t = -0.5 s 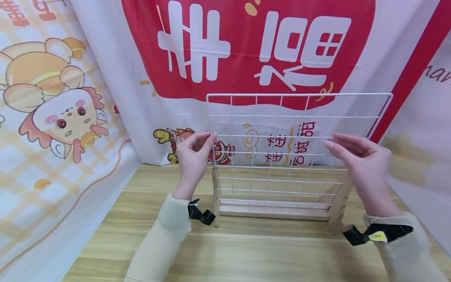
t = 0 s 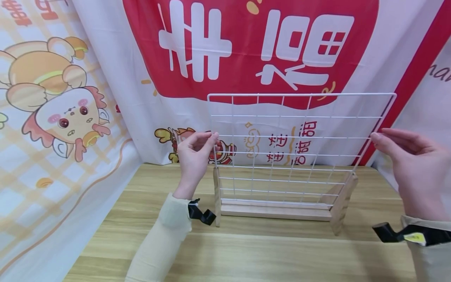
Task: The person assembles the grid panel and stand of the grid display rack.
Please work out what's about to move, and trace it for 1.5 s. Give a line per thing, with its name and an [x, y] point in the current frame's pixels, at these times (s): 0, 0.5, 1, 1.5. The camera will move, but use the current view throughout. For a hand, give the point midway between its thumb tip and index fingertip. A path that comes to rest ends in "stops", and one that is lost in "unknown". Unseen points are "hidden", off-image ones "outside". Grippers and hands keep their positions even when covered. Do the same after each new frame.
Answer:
white wire grid panel: [288, 148] [288, 148] [287, 151] [287, 159]
left hand: [212, 135] [211, 135] [211, 138] [212, 144]
right hand: [377, 132] [372, 135] [366, 138] [361, 143]

